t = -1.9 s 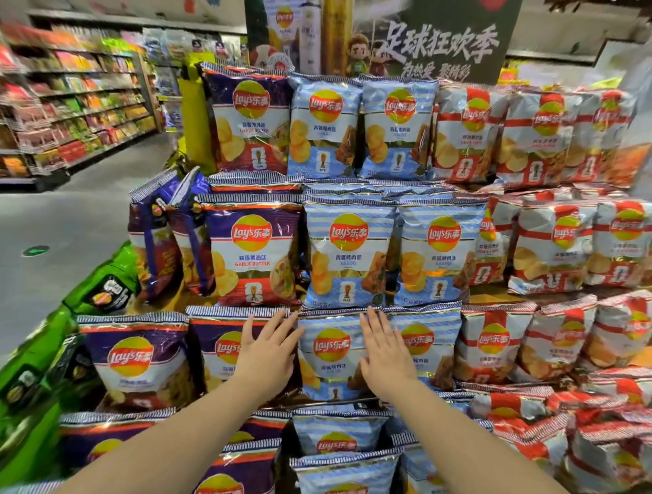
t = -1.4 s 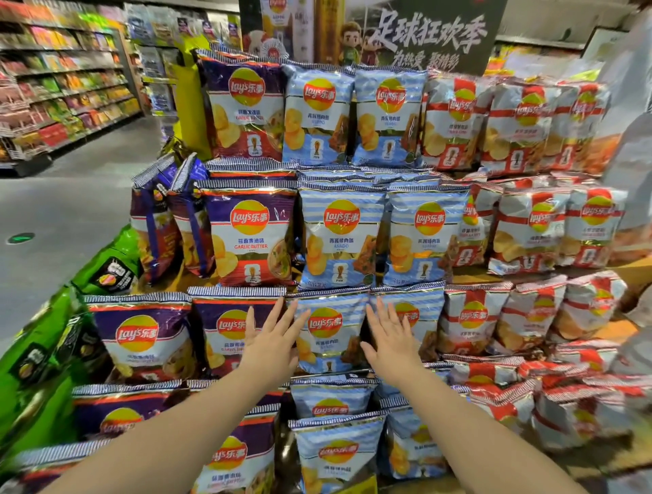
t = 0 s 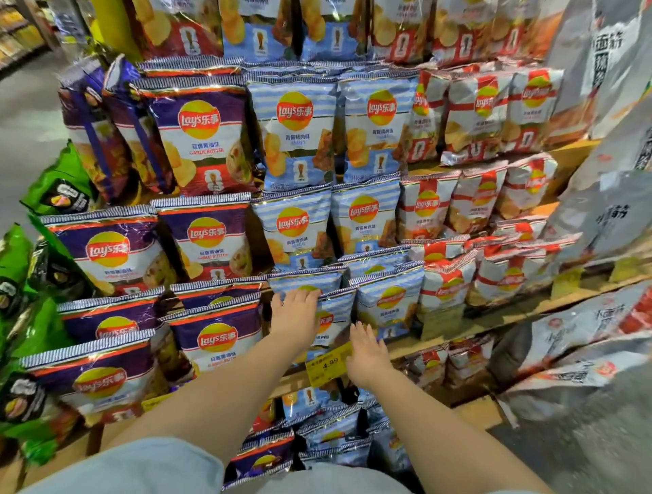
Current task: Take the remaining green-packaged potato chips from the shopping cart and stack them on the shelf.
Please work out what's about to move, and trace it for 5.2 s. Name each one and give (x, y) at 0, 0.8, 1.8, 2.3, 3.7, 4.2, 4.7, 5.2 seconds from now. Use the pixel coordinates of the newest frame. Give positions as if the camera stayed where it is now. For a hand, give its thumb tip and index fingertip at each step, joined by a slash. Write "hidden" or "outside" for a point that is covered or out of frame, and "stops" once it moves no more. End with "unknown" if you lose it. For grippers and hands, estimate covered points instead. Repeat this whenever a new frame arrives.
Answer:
light blue striped Lay's chip bag: (324, 324) (309, 321) (312, 309) (315, 316) (315, 327) stops
left hand: (318, 310)/(317, 283) (294, 288)/(294, 294) (295, 271)/(295, 272) (300, 268)/(299, 269) (282, 302)/(288, 300) (294, 321)/(290, 304) (302, 355)/(295, 358) (305, 363)/(298, 365)
right hand: (352, 355)/(353, 322) (364, 344)/(357, 333) (364, 330)/(360, 326) (373, 342)/(374, 350) (359, 293)/(355, 296) (344, 318)/(342, 301) (358, 352)/(348, 335) (351, 345)/(349, 336)

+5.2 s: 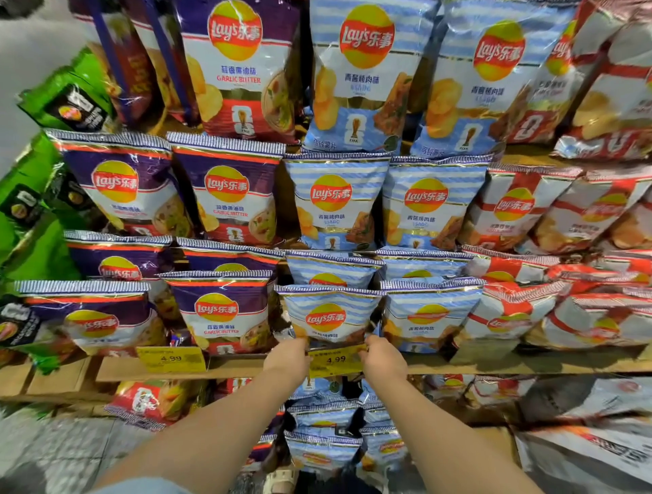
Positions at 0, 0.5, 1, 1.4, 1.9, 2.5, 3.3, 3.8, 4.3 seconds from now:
left hand: (309, 353)/(301, 351) (308, 348)/(303, 348) (305, 350)/(303, 341) (306, 345)/(298, 329) (283, 357)/(259, 310) outside/(167, 439) (167, 416)/(123, 329) (127, 323)/(119, 258) (146, 298)/(152, 269)
right hand: (364, 348)/(366, 336) (360, 348)/(366, 343) (358, 346)/(366, 330) (329, 329)/(362, 303) (295, 351)/(339, 308) (322, 480)/(358, 403) (270, 444)/(304, 351) (204, 329)/(240, 271) (247, 307)/(260, 275)

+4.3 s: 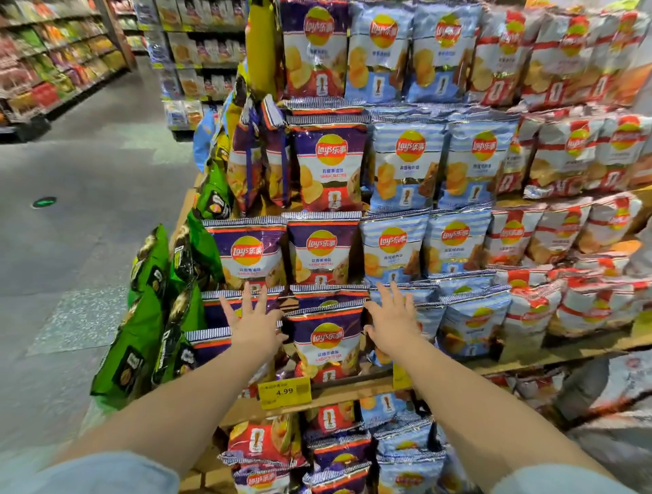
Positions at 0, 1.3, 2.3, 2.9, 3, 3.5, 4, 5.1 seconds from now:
left hand: (286, 330)/(281, 310) (299, 289)/(303, 276) (281, 294)/(283, 289) (278, 250)/(264, 208) (276, 262)/(260, 216) (317, 213)/(302, 153) (359, 274)/(349, 209) (597, 200)/(602, 141)
right hand: (365, 322)/(365, 300) (367, 285)/(360, 280) (361, 279)/(354, 282) (341, 248)/(347, 216) (341, 260)/(351, 227) (392, 217)/(414, 177) (457, 298)/(469, 247) outside

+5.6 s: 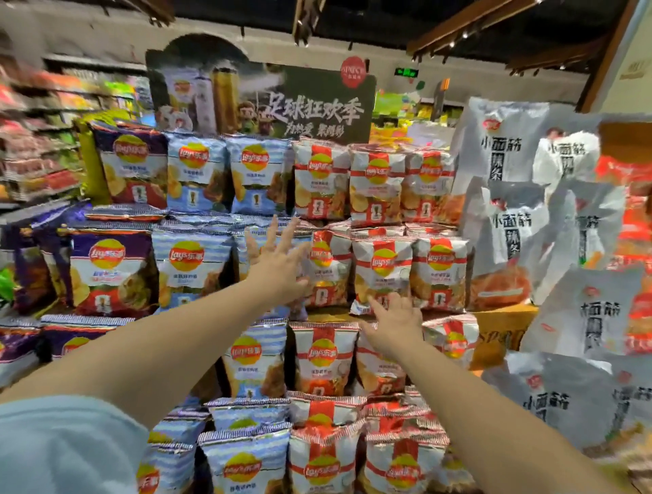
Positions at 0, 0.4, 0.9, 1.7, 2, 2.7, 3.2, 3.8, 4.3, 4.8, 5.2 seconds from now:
left hand: (312, 272)/(310, 238) (327, 247)/(322, 226) (344, 229)/(344, 230) (344, 223)/(342, 229) (341, 219)/(341, 225) (342, 217)/(337, 211) (291, 227)/(286, 234) (305, 230)/(302, 216) (328, 296)/(337, 279) (324, 354)/(324, 321) (332, 361)/(305, 330)
right hand: (361, 317)/(370, 291) (354, 303)/(360, 290) (349, 304)/(350, 300) (354, 304)/(352, 303) (354, 302)/(353, 303) (362, 305)/(357, 305) (354, 310)/(360, 304) (366, 262)/(370, 239) (364, 292)/(359, 268) (343, 355)/(340, 326) (337, 351)/(344, 316)

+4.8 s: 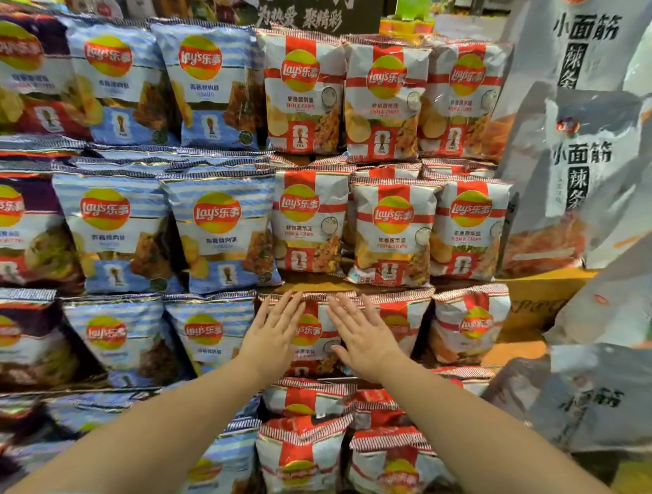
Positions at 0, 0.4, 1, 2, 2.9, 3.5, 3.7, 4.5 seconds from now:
small red and white Lay's chip bag: (385, 409) (385, 409) (385, 409) (385, 409) (385, 409) (369, 396) (369, 395) (381, 401)
left hand: (303, 336)/(304, 295) (313, 346)/(284, 302) (326, 345)/(293, 282) outside/(360, 422) (360, 420)/(361, 394) (349, 390)/(353, 380) (347, 385)/(349, 380) (349, 380)/(344, 379)
right hand: (328, 339)/(325, 302) (318, 336)/(332, 288) (323, 324)/(326, 285) (391, 454)/(405, 412) (392, 431)/(390, 417) (382, 392)/(378, 385) (388, 382)/(386, 380) (418, 381)/(398, 358)

